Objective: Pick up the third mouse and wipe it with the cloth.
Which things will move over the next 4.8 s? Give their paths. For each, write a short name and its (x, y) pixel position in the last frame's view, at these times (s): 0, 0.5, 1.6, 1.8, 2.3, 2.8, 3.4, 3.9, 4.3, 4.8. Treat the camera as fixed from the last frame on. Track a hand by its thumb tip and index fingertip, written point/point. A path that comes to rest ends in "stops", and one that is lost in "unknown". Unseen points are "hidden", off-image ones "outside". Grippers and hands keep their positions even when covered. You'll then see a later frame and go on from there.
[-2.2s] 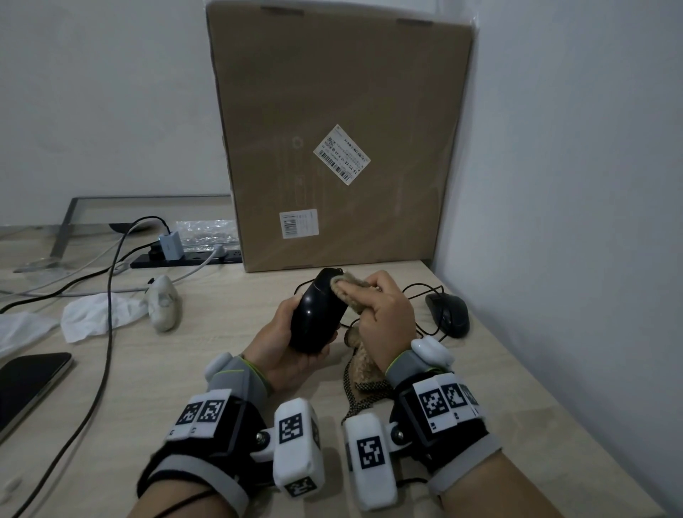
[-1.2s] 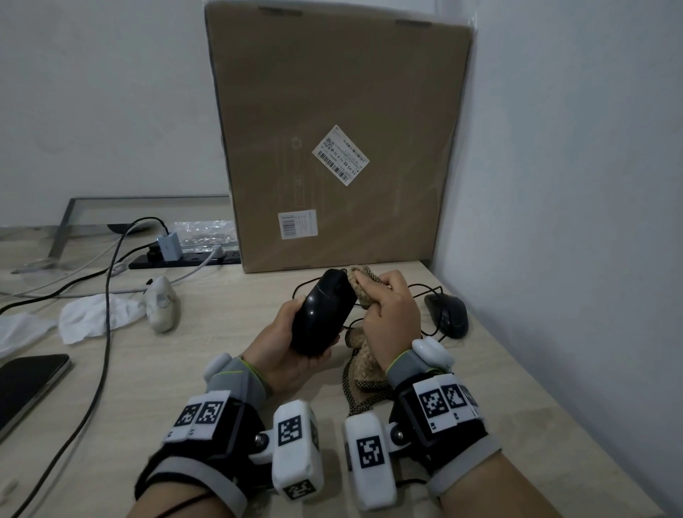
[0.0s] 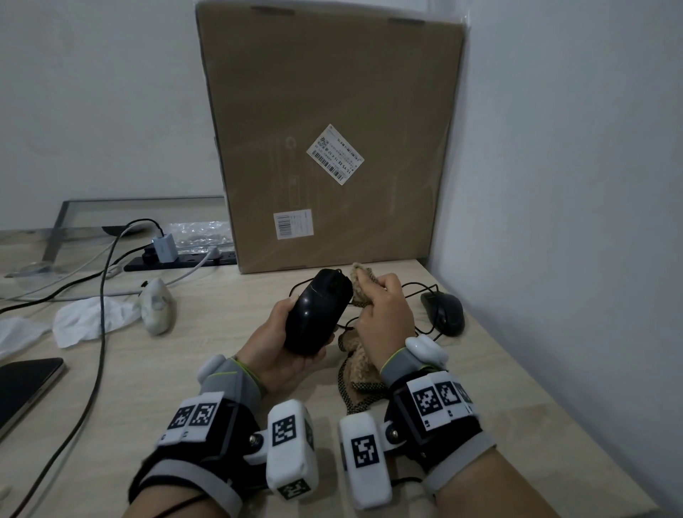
glossy black wired mouse: (318, 312) (321, 312) (301, 306) (285, 290) (298, 290) (296, 280) (318, 313) (298, 301) (318, 313) (298, 302)
tan woven cloth: (357, 347) (359, 347) (313, 305) (304, 314) (326, 289) (337, 340) (347, 349) (338, 349) (351, 361) (336, 356)
black USB mouse cable: (297, 284) (297, 284) (330, 277) (336, 276) (248, 282) (236, 283) (290, 277) (267, 271) (291, 265) (269, 258)
left hand: (300, 296)/(333, 309) (303, 297)/(334, 310) (288, 292)/(319, 290) (279, 282)/(315, 285) (291, 286)/(318, 281) (295, 287)/(311, 279) (311, 305)/(329, 314) (295, 294)/(311, 298) (318, 308)/(325, 303) (276, 285)/(315, 288)
right hand: (373, 305)/(355, 264) (375, 306)/(354, 267) (318, 317)/(291, 308) (319, 325)/(292, 326) (295, 323)/(313, 270) (309, 303)/(324, 268) (348, 299)/(336, 263) (325, 307)/(303, 293) (353, 297)/(339, 268) (326, 324)/(294, 313)

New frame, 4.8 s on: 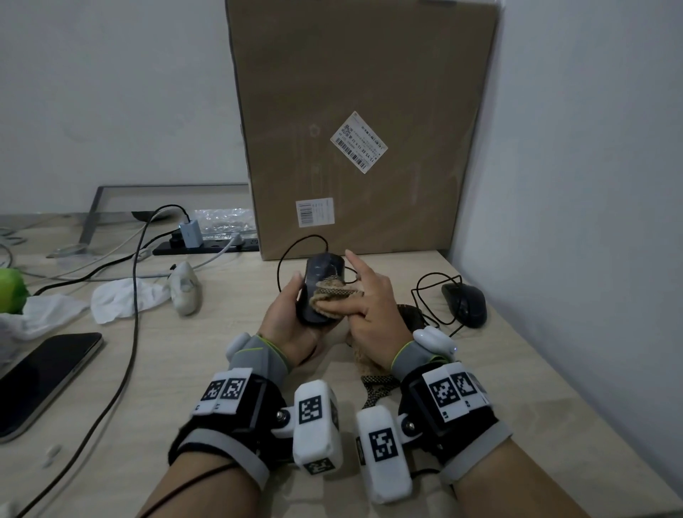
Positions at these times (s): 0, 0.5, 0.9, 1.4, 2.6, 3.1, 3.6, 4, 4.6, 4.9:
glossy black wired mouse: (320, 288) (338, 302) (337, 293) (314, 283) (333, 287) (336, 323) (319, 310) (332, 315) (256, 268) (283, 274)
tan woven cloth: (357, 342) (371, 351) (370, 377) (366, 365) (366, 359) (370, 353) (365, 359) (371, 352) stops
black USB mouse cable: (293, 245) (324, 250) (332, 246) (290, 237) (302, 265) (327, 270) (303, 274) (343, 263) (321, 279) (333, 282)
left hand: (300, 271)/(337, 275) (319, 281)/(345, 277) (305, 270)/(353, 270) (289, 273)/(328, 266) (319, 275)/(341, 280) (346, 298)/(364, 292) (315, 275)/(339, 275) (334, 287)/(353, 282) (237, 254)/(251, 243) (269, 257)/(285, 253)
right hand: (349, 311)/(317, 298) (366, 294)/(353, 254) (322, 303)/(311, 275) (326, 298)/(321, 268) (328, 295)/(335, 267) (366, 272)/(349, 280) (328, 292)/(318, 278) (370, 268)/(359, 296) (335, 289)/(350, 296) (355, 279)/(364, 294)

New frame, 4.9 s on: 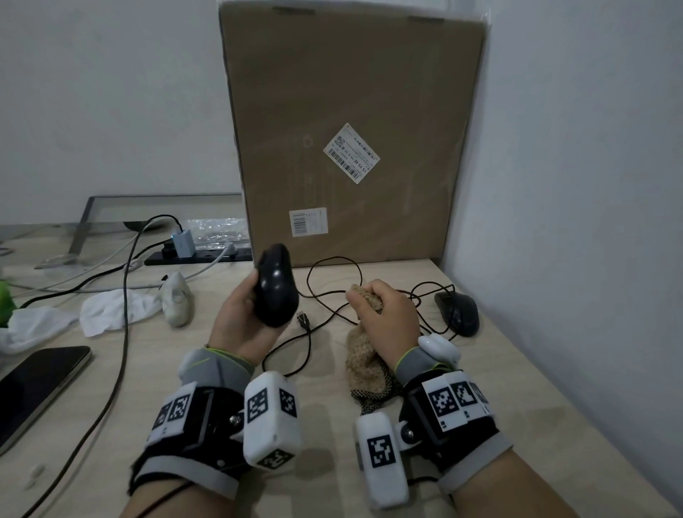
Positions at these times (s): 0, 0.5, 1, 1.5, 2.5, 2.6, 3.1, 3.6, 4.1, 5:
glossy black wired mouse: (275, 285) (313, 295) (232, 284) (304, 307) (235, 304) (247, 307) (319, 323) (286, 309) (303, 320) (250, 309)
black USB mouse cable: (326, 293) (349, 284) (322, 279) (345, 265) (310, 290) (319, 283) (324, 281) (310, 297) (334, 262) (300, 294)
left hand: (262, 268)/(278, 264) (296, 278)/(323, 275) (213, 274)/(233, 268) (292, 291)/(290, 272) (224, 278)/(228, 282) (238, 281)/(240, 285) (334, 302)/(342, 303) (271, 274)/(285, 281) (310, 286)/(317, 303) (233, 278)/(246, 283)
right hand: (348, 290)/(357, 304) (349, 286)/(354, 301) (350, 291)/(361, 305) (362, 278)/(365, 297) (349, 288)/(362, 301) (358, 283)/(368, 301) (335, 297)/(343, 310) (329, 303)/(341, 312) (350, 287)/(354, 299) (346, 291)/(356, 301)

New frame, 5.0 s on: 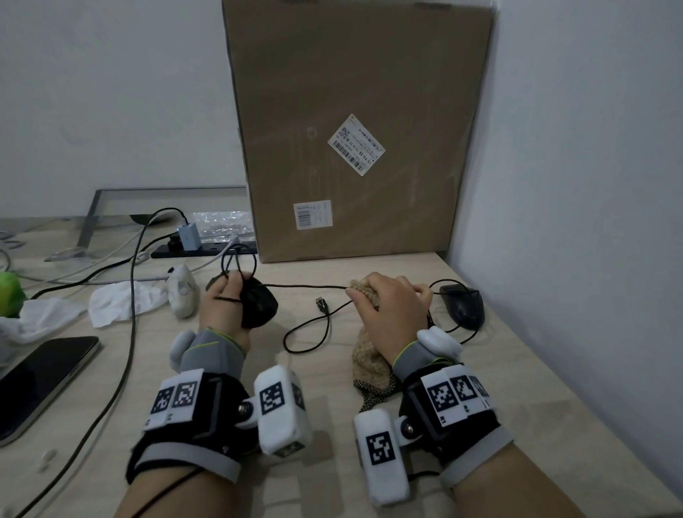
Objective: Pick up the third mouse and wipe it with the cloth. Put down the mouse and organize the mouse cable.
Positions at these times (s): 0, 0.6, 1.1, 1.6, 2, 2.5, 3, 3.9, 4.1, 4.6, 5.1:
glossy black wired mouse: (254, 301) (317, 319) (322, 324) (248, 304) (323, 324) (270, 310) (287, 315) (298, 325) stops
black USB mouse cable: (304, 286) (319, 266) (314, 265) (306, 260) (329, 275) (304, 289) (316, 277) (327, 280) (312, 281) (321, 288) (334, 283)
left hand: (238, 271)/(251, 275) (324, 281)/(340, 298) (326, 278)/(344, 301) (232, 269)/(251, 275) (336, 282)/(348, 304) (267, 279)/(280, 279) (292, 285)/(302, 286) (289, 286)/(264, 277) (244, 308)/(234, 288) (315, 259)/(323, 248) (317, 275)/(323, 283)
right hand: (350, 283)/(360, 294) (335, 291)/(337, 301) (325, 307)/(335, 310) (357, 280)/(367, 292) (337, 297)/(335, 300) (346, 289)/(357, 294) (385, 270)/(392, 285) (376, 275)/(382, 283) (374, 278)/(380, 284) (354, 283)/(362, 286) (353, 285)/(359, 286)

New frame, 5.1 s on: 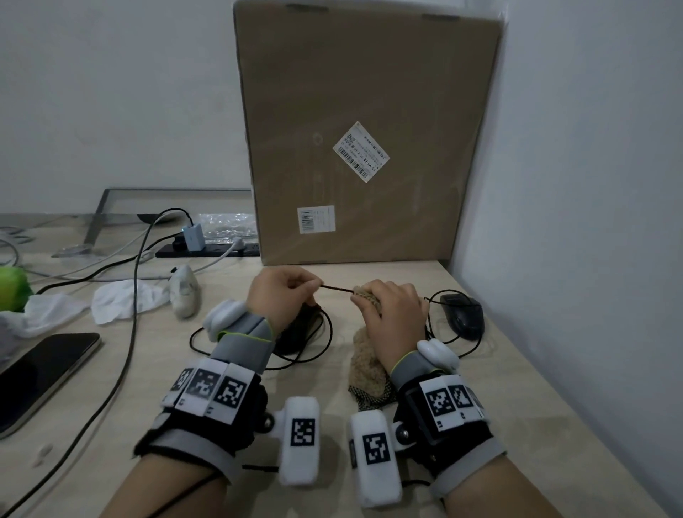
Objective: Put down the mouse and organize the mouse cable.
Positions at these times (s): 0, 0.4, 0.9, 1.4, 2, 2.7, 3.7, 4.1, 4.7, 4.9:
black USB mouse cable: (333, 288) (304, 275) (314, 324) (306, 347) (307, 339) (309, 337) (321, 310) (315, 336) (321, 300) (320, 300)
left hand: (317, 280)/(322, 288) (254, 272)/(262, 277) (341, 291)/(344, 294) (343, 293)/(335, 304) (318, 301)/(320, 316) (310, 302)/(319, 322) (319, 289)/(336, 294) (321, 291)/(337, 299) (312, 283)/(330, 298) (311, 284)/(330, 298)
right hand: (352, 291)/(358, 293) (361, 289)/(366, 291) (338, 295)/(343, 297) (336, 299)/(340, 301) (359, 287)/(353, 281) (361, 292)/(355, 268) (359, 295)/(350, 269) (341, 305)/(324, 286) (369, 293)/(361, 267) (354, 297)/(343, 270)

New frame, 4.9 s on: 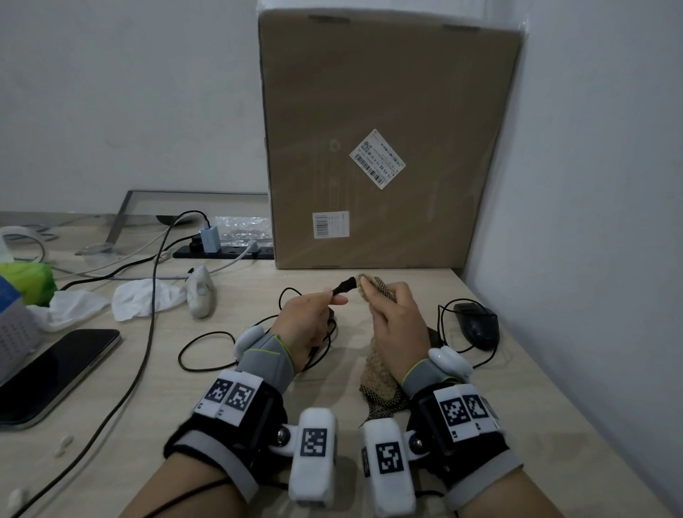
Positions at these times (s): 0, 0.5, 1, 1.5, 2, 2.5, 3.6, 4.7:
black USB mouse cable: (335, 304) (339, 305) (343, 304) (345, 302) (344, 302) (332, 334) (344, 298) (318, 360)
left hand: (326, 288)/(345, 303) (333, 293)/(348, 305) (340, 296)/(348, 304) (339, 297)/(350, 305) (343, 301)/(346, 308) (341, 301)/(348, 306) (337, 293)/(350, 307) (338, 299)/(351, 313)
right hand: (370, 303)/(358, 276) (378, 302)/(367, 278) (372, 308)/(353, 285) (374, 306)/(360, 286) (367, 308)/(354, 284) (360, 310)/(343, 286) (367, 300)/(361, 273) (360, 306)/(343, 281)

